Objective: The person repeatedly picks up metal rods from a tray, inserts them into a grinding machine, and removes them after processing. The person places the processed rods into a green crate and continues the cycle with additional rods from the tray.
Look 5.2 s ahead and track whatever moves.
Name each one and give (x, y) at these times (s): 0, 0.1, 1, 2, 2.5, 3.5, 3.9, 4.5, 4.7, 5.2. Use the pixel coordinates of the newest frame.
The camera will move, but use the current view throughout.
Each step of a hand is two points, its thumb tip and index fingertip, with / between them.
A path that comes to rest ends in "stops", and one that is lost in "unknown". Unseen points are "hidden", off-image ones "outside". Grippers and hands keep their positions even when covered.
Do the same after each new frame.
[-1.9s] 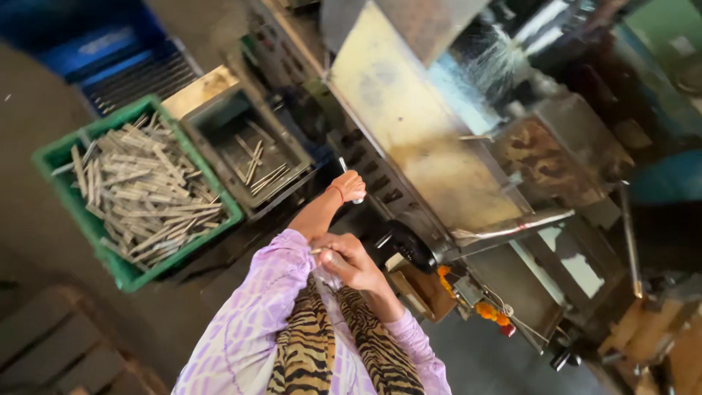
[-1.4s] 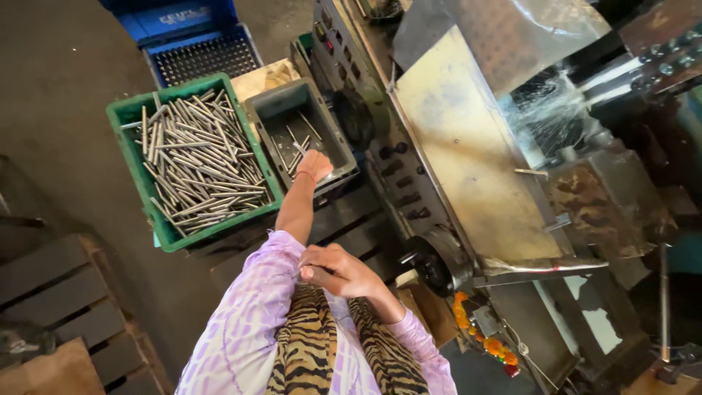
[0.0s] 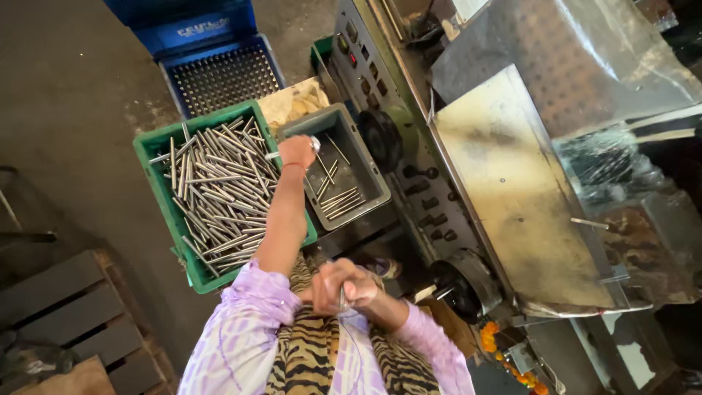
ring-shaped metal clamp with screw handle: (315, 144) (300, 121) (362, 191) (444, 204) (437, 232) (410, 210) (414, 208) (437, 229) (444, 232) (479, 240)
steel rod: (290, 150) (285, 146) (359, 194) (338, 209) (346, 208) stops
steel rod: hidden hidden hidden hidden hidden (401, 208) (410, 205) (429, 225) (436, 229) (447, 255)
left hand: (314, 143)/(309, 145) (317, 122)/(305, 127) (379, 184)/(358, 189) (330, 210)/(332, 209) (275, 168)/(274, 166) (413, 220)/(416, 202) (425, 222)/(424, 211) (451, 244)/(447, 232) (458, 247)/(455, 238) (496, 252)/(485, 246)
right hand: (339, 288)/(332, 305) (330, 282)/(323, 302) (391, 188)/(382, 195) (459, 221)/(458, 218) (449, 248)/(448, 244) (427, 230)/(420, 224) (434, 231)/(420, 236) (449, 258)/(450, 249) (451, 267)/(447, 264) (488, 288)/(490, 301)

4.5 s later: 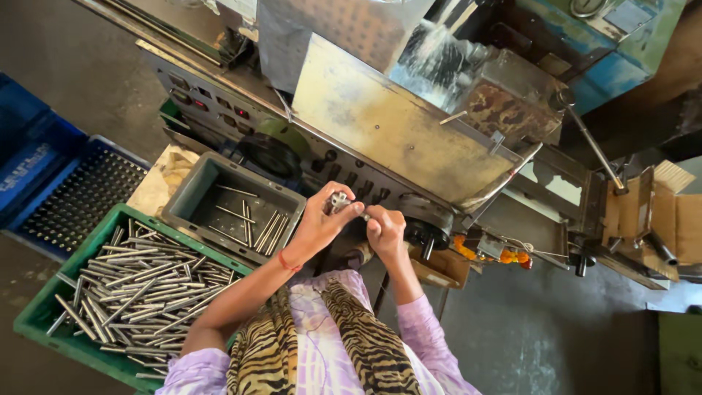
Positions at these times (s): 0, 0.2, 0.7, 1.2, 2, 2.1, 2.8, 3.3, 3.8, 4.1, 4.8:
ring-shaped metal clamp with screw handle: (343, 204) (348, 203) (379, 190) (433, 145) hidden hidden hidden (417, 31) (397, 32) stops
ring-shaped metal clamp with screw handle: hidden hidden hidden hidden (409, 25) (409, 25) (418, 26) (429, 25) (409, 27) stops
steel rod: (333, 206) (340, 206) (362, 220) (415, 167) (425, 68) (423, 69) (427, 61) (435, 47) (419, 42) stops
steel rod: hidden hidden hidden hidden (430, 39) (426, 39) (423, 51) (443, 46) (424, 41) stops
long metal lever handle: (595, 148) (595, 148) (595, 148) (595, 148) (580, 156) (580, 154) (582, 154) (584, 152) (584, 149) (585, 147) (593, 144)
left hand: (360, 208)/(351, 201) (365, 207)/(359, 202) (396, 190)/(386, 191) (449, 144)/(444, 147) (431, 37)/(427, 34) (429, 35)/(426, 34) (437, 36)/(430, 29) (445, 34)/(431, 26) (427, 30)/(408, 23) (427, 27)/(408, 23) (431, 24)/(412, 16)
right hand: (367, 220)/(367, 211) (372, 227)/(371, 225) (410, 221)/(421, 229) (449, 175)/(463, 189) (612, 173)/(601, 191) (613, 174)/(601, 192) (618, 175)/(606, 192) (621, 178)/(607, 192) (613, 178)/(600, 195) (604, 183)/(601, 197) (586, 187)/(606, 184)

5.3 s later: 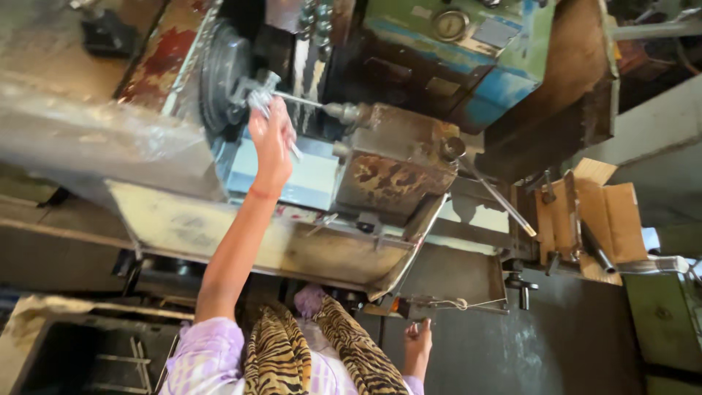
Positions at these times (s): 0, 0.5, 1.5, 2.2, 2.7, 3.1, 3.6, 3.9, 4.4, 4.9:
ring-shaped metal clamp with screw handle: (261, 97) (192, 296) (154, 367) (73, 381) (118, 351) (120, 377) outside outside (181, 338) (272, 352)
steel rod: (279, 127) (189, 298) (140, 368) (122, 349) (107, 380) (127, 370) outside (94, 390) (181, 361) (190, 363)
left hand: (278, 104)/(274, 117) (207, 295)/(193, 304) (115, 352)/(114, 344) (48, 367)/(55, 367) (136, 347)/(116, 350) (136, 351)/(141, 372) (115, 393)/outside (98, 370)/(108, 383) (175, 379)/(180, 371) (141, 381)/(139, 376)
right hand: (434, 316)/(428, 317) (416, 243)/(422, 241) (167, 358)/(174, 352) (243, 324)/(247, 324) (351, 215)/(362, 215) (162, 361)/(164, 372) (141, 368)/(143, 376) (114, 385)/(117, 375) (219, 336)/(222, 327) (297, 356)/(301, 350)

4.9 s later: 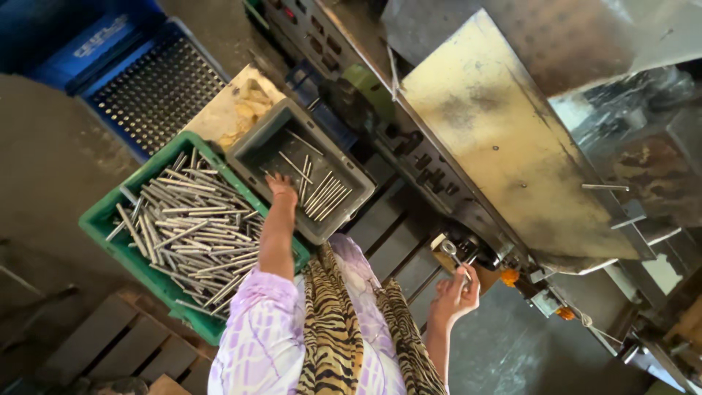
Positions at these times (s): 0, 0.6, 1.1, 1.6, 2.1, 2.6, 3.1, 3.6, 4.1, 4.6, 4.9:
ring-shaped metal clamp with screw handle: (451, 251) (438, 239) (434, 240) (430, 242) (426, 228) (422, 231) (426, 233) (425, 233) (423, 229) (420, 227) (423, 237)
thin steel rod: (305, 143) (305, 143) (305, 143) (305, 143) (305, 143) (305, 143) (305, 143) (305, 143) (293, 133) hidden hidden
left hand: (294, 192)/(290, 187) (306, 180)/(307, 177) (313, 194)/(315, 185) (302, 171)/(302, 161) (299, 163)/(299, 153) (322, 172)/(326, 166) (313, 176)/(323, 164) (300, 156)/(298, 149) (303, 133)/(298, 119) (298, 169)/(298, 160) (288, 161)/(286, 157)
right hand: (461, 267)/(462, 264) (446, 256)/(449, 252) (441, 258)/(444, 253) (438, 258)/(441, 254) (434, 243)/(437, 239) (430, 246)/(433, 241) (433, 248)/(436, 244) (431, 248)/(434, 243) (430, 242)/(433, 237) (427, 240)/(430, 235) (429, 249)/(432, 244)

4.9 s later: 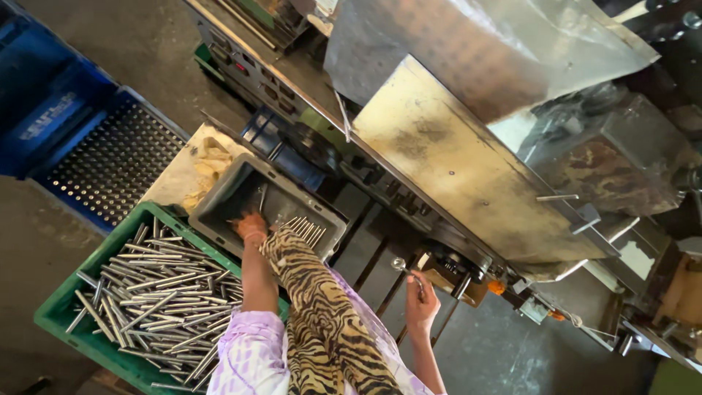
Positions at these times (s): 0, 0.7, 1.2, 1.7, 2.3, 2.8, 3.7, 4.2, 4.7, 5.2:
ring-shaped metal clamp with screw handle: (403, 267) (398, 275) (403, 271) (326, 350) (375, 268) (390, 269) (395, 258) (394, 285) (409, 283) (435, 305)
steel rod: hidden hidden hidden hidden hidden (249, 291) (373, 281) (390, 295) (402, 288) (417, 313)
left hand: (257, 211)/(255, 206) (270, 216)/(269, 213) (276, 227)/(275, 226) (241, 262)/(239, 254) (258, 287)/(257, 282) (254, 314)/(255, 302) (391, 272)/(391, 250) (400, 310)/(403, 292) (431, 304)/(424, 293) (457, 332)/(452, 319)
right hand: (410, 278)/(413, 272) (406, 287)/(409, 281) (412, 285)/(415, 279) (359, 348)/(353, 342) (390, 287)/(389, 278) (405, 286)/(405, 278) (414, 282)/(413, 272) (423, 277)/(408, 291) (433, 307)/(437, 299) (450, 358)/(460, 348)

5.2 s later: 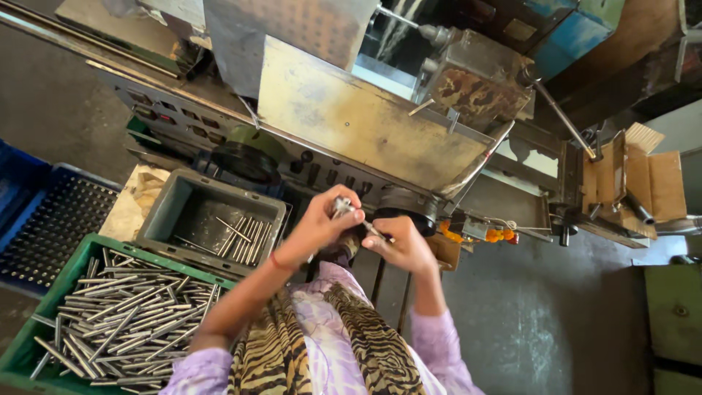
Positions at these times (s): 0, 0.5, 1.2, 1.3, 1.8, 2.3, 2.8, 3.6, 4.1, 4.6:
ring-shaped metal clamp with screw handle: hidden (376, 9) (376, 9) (376, 9) (373, 16) (374, 13) outside (292, 169) (231, 203) (219, 224)
ring-shaped metal clamp with screw handle: (346, 208) (373, 182) hidden hidden hidden (353, 21) (362, 12) hidden hidden hidden
steel rod: (396, 16) (396, 16) (396, 16) (396, 16) (389, 32) (395, 16) (395, 3) (263, 177) (225, 206) (212, 228)
steel rod: (332, 219) (357, 208) (408, 66) (395, 62) (387, 56) (379, 29) (400, 19) (400, 19) hidden hidden
long metal lever handle: (565, 118) (565, 118) (554, 116) (552, 122) (551, 128) (553, 123) (567, 122) (567, 122) hidden hidden
left hand: (363, 217)/(358, 209) (391, 182)/(385, 182) (420, 32)/(411, 34) (405, 26)/(391, 23) (389, 20)/(378, 20) (388, 14)/(368, 11) outside (299, 170)/(282, 172) (245, 188)/(245, 209) (236, 204)/(228, 224)
right hand: (366, 241)/(381, 240) (403, 209)/(417, 216) (569, 108)/(577, 123) (575, 122)/(586, 136) (581, 140)/(577, 157) (581, 142)/(577, 158) (573, 197)/(558, 206) (391, 207)/(391, 204) (269, 188)/(269, 200) (252, 200)/(244, 208)

